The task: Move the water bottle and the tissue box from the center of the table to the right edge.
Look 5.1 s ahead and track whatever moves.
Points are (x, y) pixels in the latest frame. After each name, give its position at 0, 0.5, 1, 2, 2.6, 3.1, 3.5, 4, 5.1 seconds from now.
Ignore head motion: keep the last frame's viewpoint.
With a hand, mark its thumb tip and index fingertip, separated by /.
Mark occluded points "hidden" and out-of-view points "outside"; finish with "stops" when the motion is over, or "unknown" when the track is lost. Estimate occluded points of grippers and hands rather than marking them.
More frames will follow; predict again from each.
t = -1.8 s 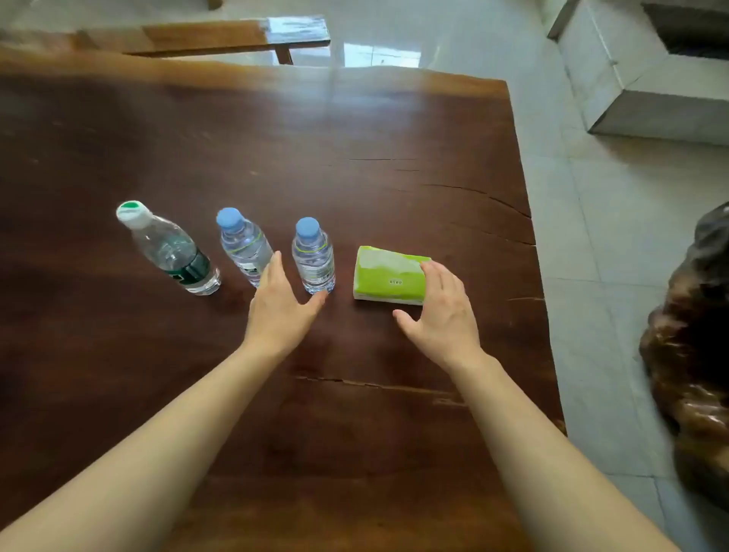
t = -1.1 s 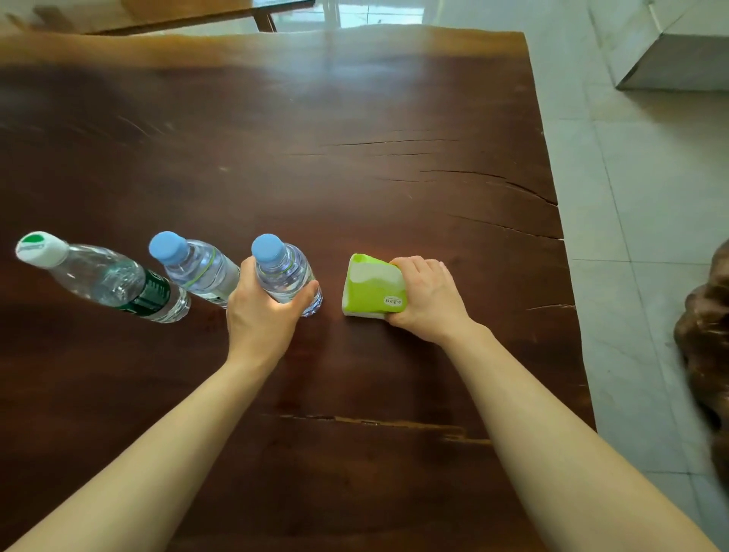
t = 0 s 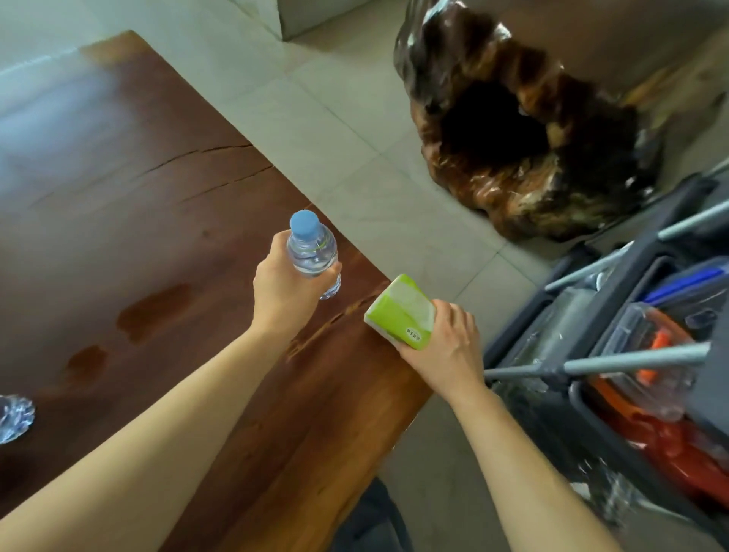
blue-capped water bottle: (313, 253) (352, 262) (352, 269) stops
blue-capped water bottle: (14, 418) (14, 418) (14, 418) (14, 418) outside (90, 330) (249, 246) (303, 229) (299, 230)
green-label water bottle with white cap: outside outside outside outside outside outside (106, 237) (244, 174) (250, 186)
green tissue pack: (408, 318) (413, 332) stops
left hand: (338, 263)/(305, 241) (374, 278)/(347, 249) (339, 305)/(312, 270) outside outside outside (144, 253)/(95, 227) (265, 195)/(238, 165) (131, 279)/(108, 264)
right hand: (391, 339)/(432, 314) (399, 356)/(436, 326) (403, 349)/(437, 308) outside outside (20, 372)/(61, 327) (207, 256)/(242, 228) (272, 225)/(306, 209) (239, 279)/(298, 251)

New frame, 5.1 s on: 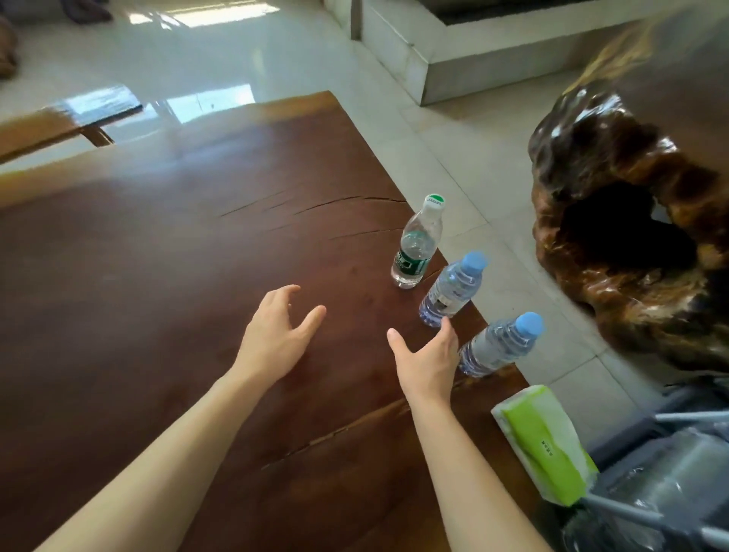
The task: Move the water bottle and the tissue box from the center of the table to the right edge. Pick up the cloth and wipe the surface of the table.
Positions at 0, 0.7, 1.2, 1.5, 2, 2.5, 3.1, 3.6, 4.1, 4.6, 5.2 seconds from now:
purple cloth: hidden outside outside outside outside outside outside outside (409, 501) (412, 472) (325, 493)
left hand: (320, 306)/(298, 286) outside outside outside outside outside outside outside outside/(356, 543) outside outside
right hand: (394, 328)/(446, 315) outside outside unknown

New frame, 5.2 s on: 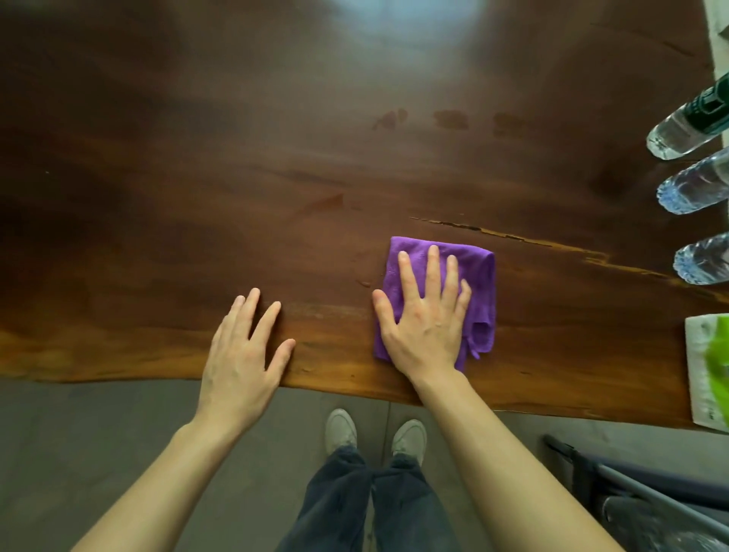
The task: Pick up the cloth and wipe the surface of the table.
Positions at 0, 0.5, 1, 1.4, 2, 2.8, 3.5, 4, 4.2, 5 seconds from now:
purple cloth: (439, 300) (379, 291) (563, 302) (481, 244) (317, 260) (538, 362) (320, 269) (469, 224) (533, 253) (584, 157)
left hand: (288, 343)/(271, 305) (288, 343)/(272, 304) (289, 343)/(273, 303) (289, 342)/(274, 301) (287, 345)/(260, 300) (287, 346)/(260, 300) (287, 347)/(261, 303) (286, 344)/(260, 302) (287, 346)/(261, 303) (334, 193)/(320, 160)
right hand: (382, 293)/(408, 257) (344, 294)/(349, 256) (532, 288)/(553, 264) (450, 231)/(463, 206) (287, 274)/(279, 248) (500, 355)/(511, 321) (286, 275)/(285, 241) (444, 224)/(452, 195) (508, 248)/(520, 223) (581, 143)/(591, 124)

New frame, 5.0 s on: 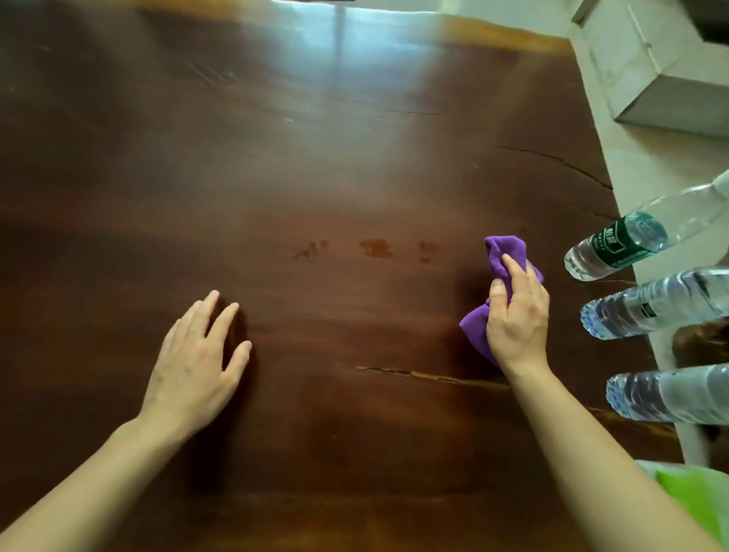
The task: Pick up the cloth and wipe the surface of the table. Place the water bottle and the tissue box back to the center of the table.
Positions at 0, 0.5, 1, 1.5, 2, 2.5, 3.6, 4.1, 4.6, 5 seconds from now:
purple cloth: (505, 297) (366, 262) (317, 267) (514, 287) (341, 260) (315, 276) (402, 427) (369, 468) (365, 496) (365, 496)
left hand: (244, 345)/(229, 304) (248, 337)/(231, 296) (247, 343)/(227, 302) (246, 343)/(228, 302) (247, 342)/(227, 300) (245, 343)/(227, 300) (239, 462)/(239, 429) (248, 532)/(239, 473) (417, 506)/(428, 470) (618, 482)/(621, 424)
right hand: (501, 283)/(508, 260) (336, 253)/(342, 227) (290, 262)/(293, 235) (482, 271)/(503, 253) (303, 254)/(316, 226) (286, 274)/(289, 245) (384, 438)/(390, 401) (341, 515)/(359, 454) outside outside

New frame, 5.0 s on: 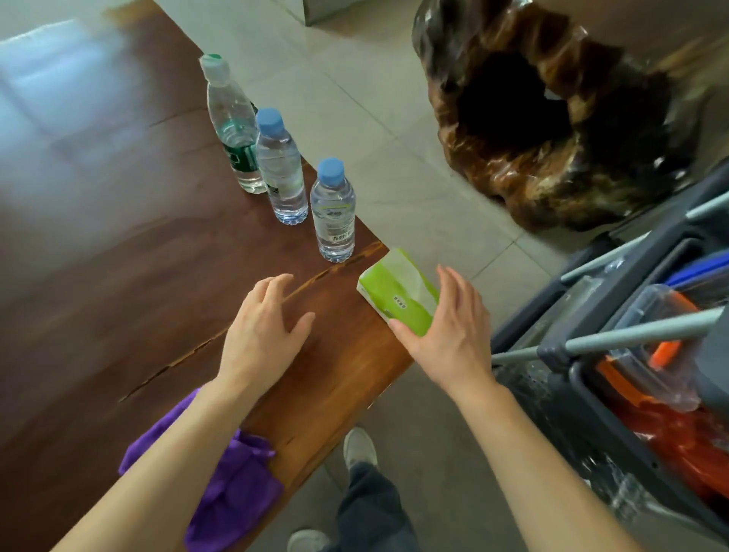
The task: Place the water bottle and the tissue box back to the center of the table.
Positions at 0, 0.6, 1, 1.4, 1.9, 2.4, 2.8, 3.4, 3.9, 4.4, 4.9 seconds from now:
blue-capped water bottle: (333, 213) (332, 212) (325, 222) (192, 285) outside outside outside stops
blue-capped water bottle: (280, 170) (280, 170) (280, 170) (280, 170) (280, 170) (280, 170) (280, 170) (280, 170) (280, 170) (284, 173) (277, 188)
green-label water bottle with white cap: (235, 126) (235, 126) (235, 126) (235, 126) (235, 126) (235, 126) (235, 126) (235, 126) (235, 126) (241, 126) (196, 143)
green tissue pack: (401, 294) (397, 291) (397, 291) (334, 305) (185, 286) (126, 240) (127, 239) stops
left hand: (311, 316)/(292, 279) (353, 238)/(325, 208) (343, 245)/(319, 224) (222, 310)/(189, 285) (47, 347)/outside (30, 274)/outside (46, 279)/outside (83, 342)/(59, 329) (195, 192)/(186, 183) (260, 136)/(229, 110) (218, 152)/(179, 127)
right hand: (393, 320)/(444, 270) (381, 307)/(420, 262) (381, 304)/(415, 265) (324, 336)/(340, 274) (186, 318)/(169, 258) (137, 254)/(102, 214) (145, 264)/(100, 199) (224, 259)/(226, 244) (286, 201)/(317, 168) (261, 177)/(283, 148) (252, 193)/(275, 164)

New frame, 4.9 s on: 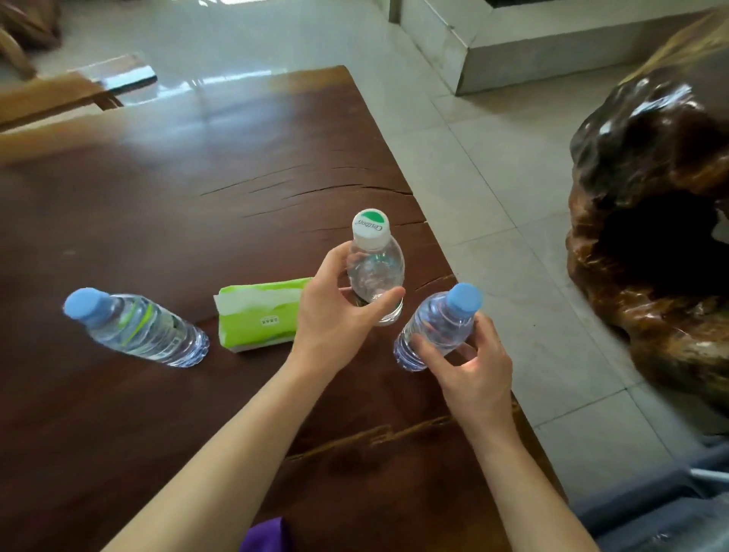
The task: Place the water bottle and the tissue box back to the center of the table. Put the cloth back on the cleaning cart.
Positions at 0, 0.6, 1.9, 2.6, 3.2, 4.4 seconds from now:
blue-capped water bottle: (436, 328) (256, 504) (34, 350) (43, 354) stops
green-label water bottle with white cap: (375, 265) outside outside outside stops
purple cloth: (265, 537) (265, 537) (265, 537) (265, 537) (265, 537) outside
left hand: (401, 291)/(367, 248) outside/(5, 546) outside outside outside outside
right hand: (415, 338)/(445, 305) (222, 548)/(261, 470) outside/(38, 327) (64, 523)/(104, 456) outside outside

